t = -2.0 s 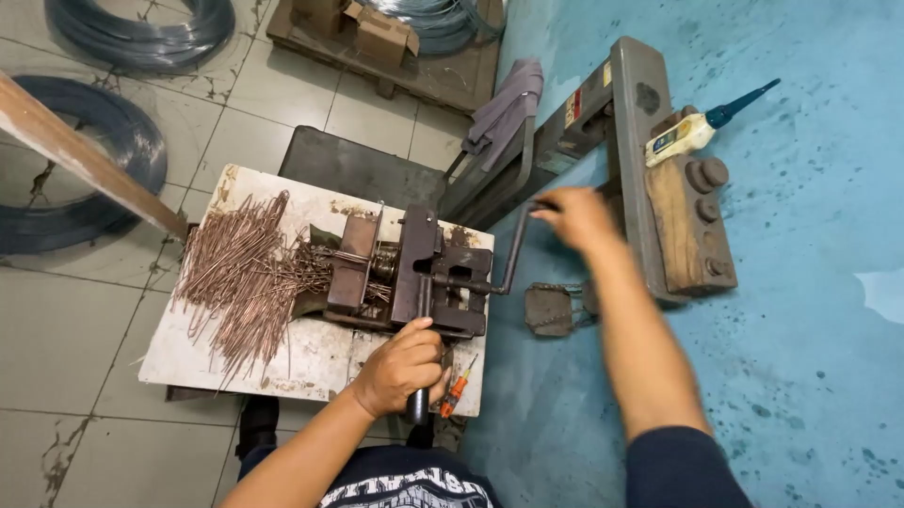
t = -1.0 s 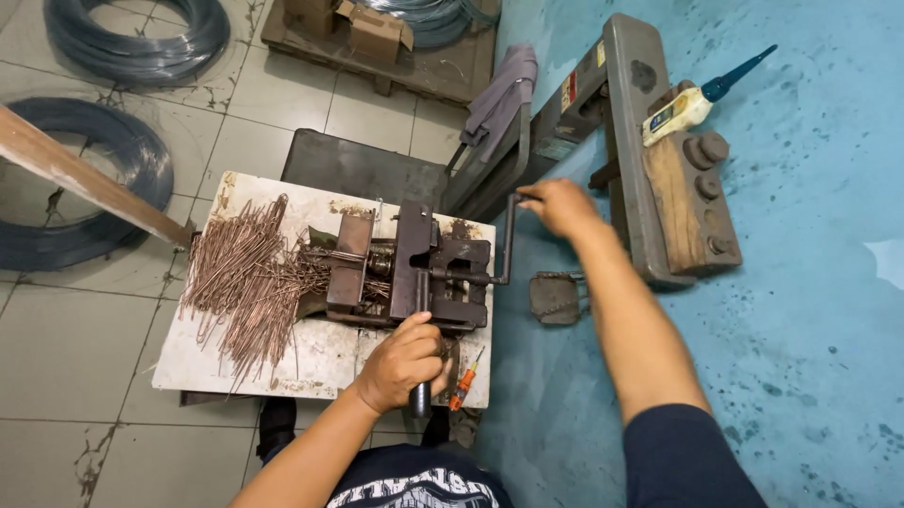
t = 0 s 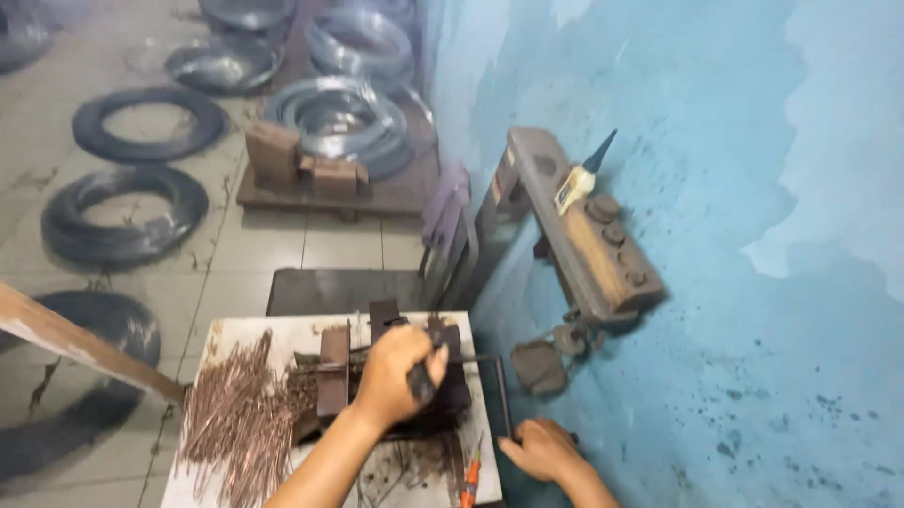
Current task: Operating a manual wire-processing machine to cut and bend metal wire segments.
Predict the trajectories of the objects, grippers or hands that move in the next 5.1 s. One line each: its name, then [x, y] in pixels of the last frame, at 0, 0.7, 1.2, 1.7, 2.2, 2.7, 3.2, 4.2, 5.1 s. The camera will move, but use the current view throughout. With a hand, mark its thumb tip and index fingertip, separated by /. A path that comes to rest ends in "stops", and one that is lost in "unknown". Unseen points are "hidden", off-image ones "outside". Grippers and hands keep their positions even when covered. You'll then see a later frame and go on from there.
black metal hand crank: [503, 395] [493, 390] [458, 376] stops
hinged clamp lever with black handle: [405, 356] [373, 241] [370, 233] stops
bent copper-colored wire segment: hidden hidden hidden hidden hidden [258, 467] [299, 462] [378, 365] [363, 361]
left hand: [444, 348]/[420, 371] [377, 237]/[359, 202] [264, 373]/[262, 361] [292, 466]/[280, 461] [282, 470]/[277, 468] [270, 454]/[265, 456] [265, 435]/[267, 429] [352, 400]/[347, 366] [348, 378]/[352, 367]
right hand: [500, 439]/[527, 457] [478, 425]/[495, 431] [456, 439]/[453, 429] outside outside outside [325, 487]/[321, 468] [410, 357]/[412, 359] [370, 449]/[365, 431]

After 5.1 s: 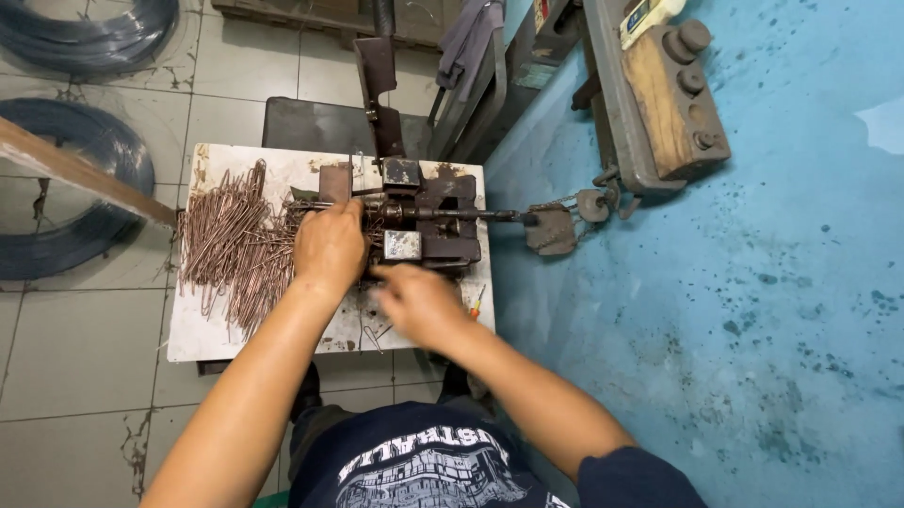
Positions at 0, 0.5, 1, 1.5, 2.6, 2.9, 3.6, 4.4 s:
black metal hand crank: [517, 217] [495, 227] [489, 175] [485, 234] [486, 241] [501, 258] [489, 217] [481, 193]
hinged clamp lever with black handle: [384, 42] [384, 42] [384, 42] [384, 42] [381, 42] [408, 187] [407, 238] [408, 236]
left hand: [354, 223]/[358, 212] [356, 237]/[357, 215] [353, 239]/[362, 197] [367, 212]/[355, 179] outside [465, 181]/[427, 207] [444, 297]/[430, 307] [448, 305]/[430, 309]
right hand: [379, 297]/[373, 278] [487, 247]/[489, 236] [489, 226]/[490, 166] [473, 285]/[482, 244] [475, 302]/[480, 267] [521, 321]/[510, 295] [492, 229]/[483, 222] [478, 177]/[479, 170]

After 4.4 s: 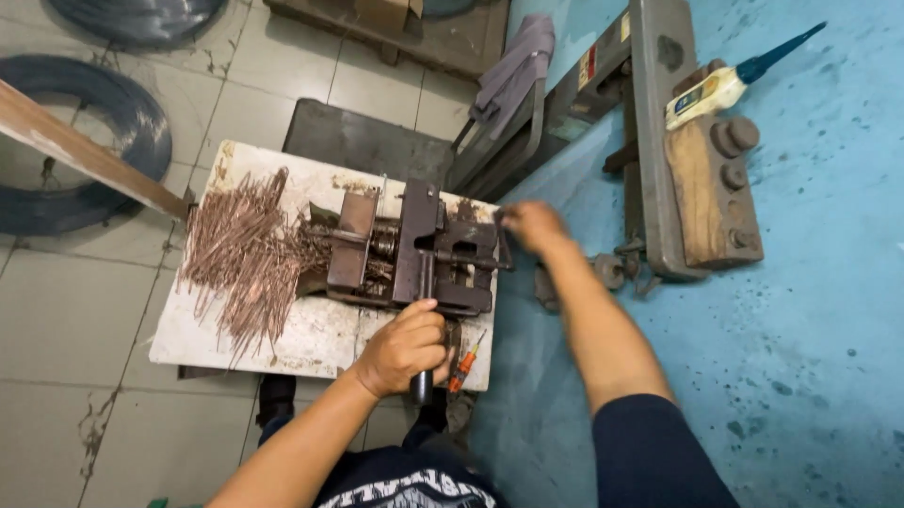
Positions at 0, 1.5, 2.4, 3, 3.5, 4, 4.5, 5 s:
black metal hand crank: [503, 240] [525, 216] [540, 218] [514, 289] [515, 315] [513, 310] [542, 330] [525, 307]
hinged clamp lever with black handle: [425, 275] [425, 275] [426, 274] [428, 275] [427, 274] [429, 274] [442, 238] [456, 130]
left hand: [456, 359]/[437, 359] [456, 358]/[436, 358] [458, 358]/[439, 358] [460, 355]/[441, 357] [459, 356]/[441, 357] [461, 361]/[443, 354] [499, 257]/[471, 264] [517, 92]/[470, 114]
right hand: [502, 222]/[503, 214] [554, 185]/[558, 173] [557, 193]/[557, 179] [487, 315]/[492, 306] [478, 316]/[486, 310] [472, 318]/[489, 319] [503, 347]/[519, 364] [492, 312]/[500, 324]

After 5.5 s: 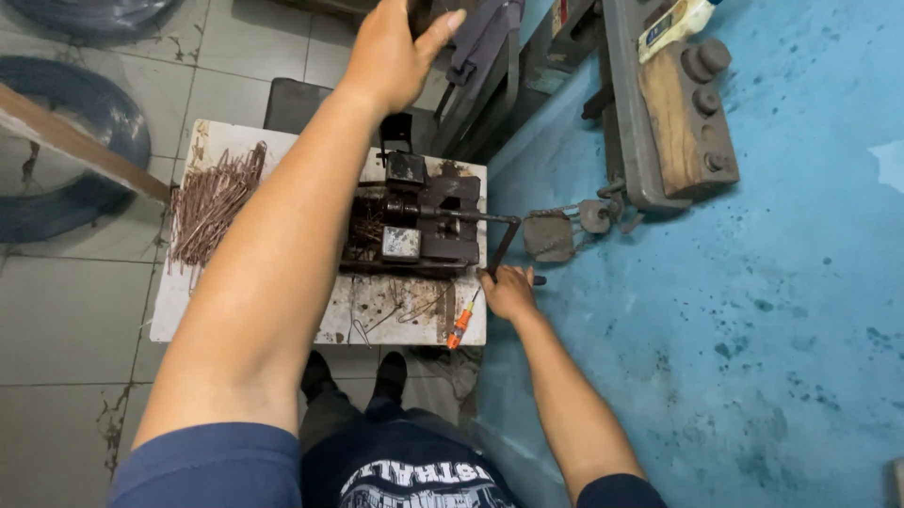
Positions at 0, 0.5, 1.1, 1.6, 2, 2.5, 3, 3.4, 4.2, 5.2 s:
black metal hand crank: [503, 246] [506, 234] [506, 241] [462, 239] [387, 231] stops
hinged clamp lever with black handle: [401, 56] [407, 37] stops
bent copper-colored wire segment: hidden hidden hidden hidden hidden hidden [243, 278] [275, 278] [380, 203] [367, 198]
left hand: [457, 16]/outside outside outside [260, 153]/[260, 144] [256, 276]/[244, 252] [255, 278]/[250, 276] [254, 276]/[244, 259] [236, 263]/[237, 254] [342, 227]/[343, 200] [360, 220]/[358, 204]
right hand: [481, 272]/[485, 279] [478, 276]/[490, 283] [478, 280]/[485, 282] [485, 304]/[509, 316] [475, 304]/[485, 283] [430, 330]/[431, 315] [309, 310]/[309, 297] [311, 290]/[312, 288] [421, 219]/[420, 214] [490, 255]/[488, 243]

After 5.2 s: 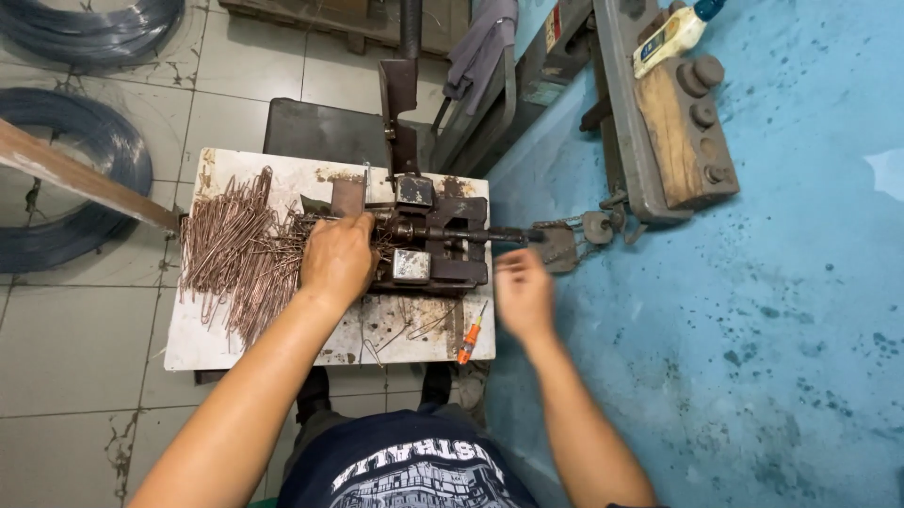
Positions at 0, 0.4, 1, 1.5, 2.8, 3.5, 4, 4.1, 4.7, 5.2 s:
black metal hand crank: [527, 236] [502, 252] [497, 239] [503, 259] [524, 233] [492, 292] [495, 235] [496, 254] [490, 219] [510, 237]
hinged clamp lever with black handle: [408, 63] [408, 63] [408, 63] [408, 63] [420, 258] stops
left hand: [373, 242]/[370, 226] [374, 256]/[369, 225] [365, 259]/[376, 210] [398, 105]/[375, 68] [456, 333]/[439, 337] stops
right hand: [503, 272]/[500, 259] [490, 262]/[491, 261] [489, 267]/[482, 236] [472, 306]/[486, 266] [569, 232]/[573, 205] [516, 351]/[515, 335] [500, 234]/[501, 225] [493, 292]/[493, 283] [500, 210]/[502, 210] [568, 278]/[563, 267]

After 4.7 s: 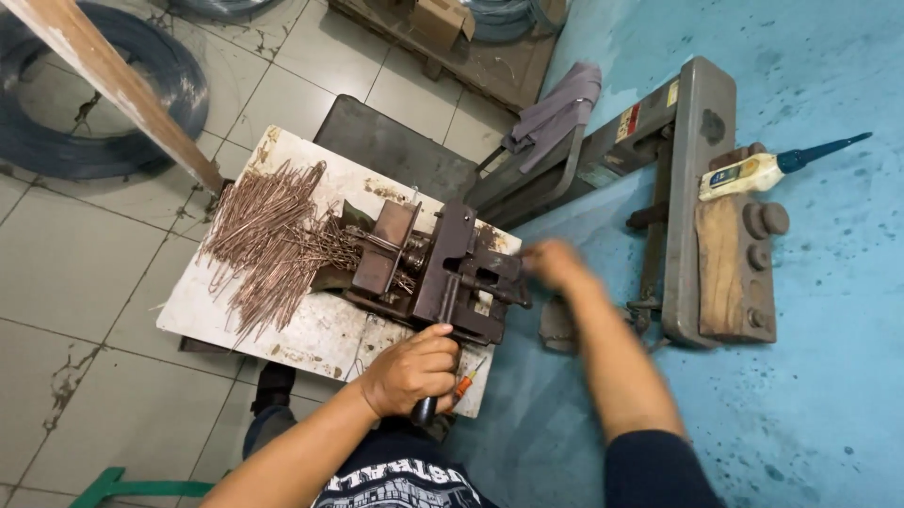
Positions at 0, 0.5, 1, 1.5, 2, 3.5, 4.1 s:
black metal hand crank: [523, 279] [551, 315] [518, 306] [566, 292] [518, 292] [524, 338] [534, 293]
hinged clamp lever with black handle: [448, 301] [447, 300] [448, 299] [447, 304] [450, 300] [488, 120] [498, 113]
left hand: [458, 387]/[443, 385] [460, 389]/[441, 387] [463, 388]/[443, 385] [465, 393]/[445, 388] [465, 384]/[448, 384] [497, 114]/[505, 74] [281, 290]/[278, 276]
right hand: [531, 271]/[533, 272] [589, 367]/[585, 353] [502, 328]/[502, 327] [607, 299]/[607, 279] [523, 291]/[517, 288] [502, 366]/[511, 384] [376, 368]/[378, 364]

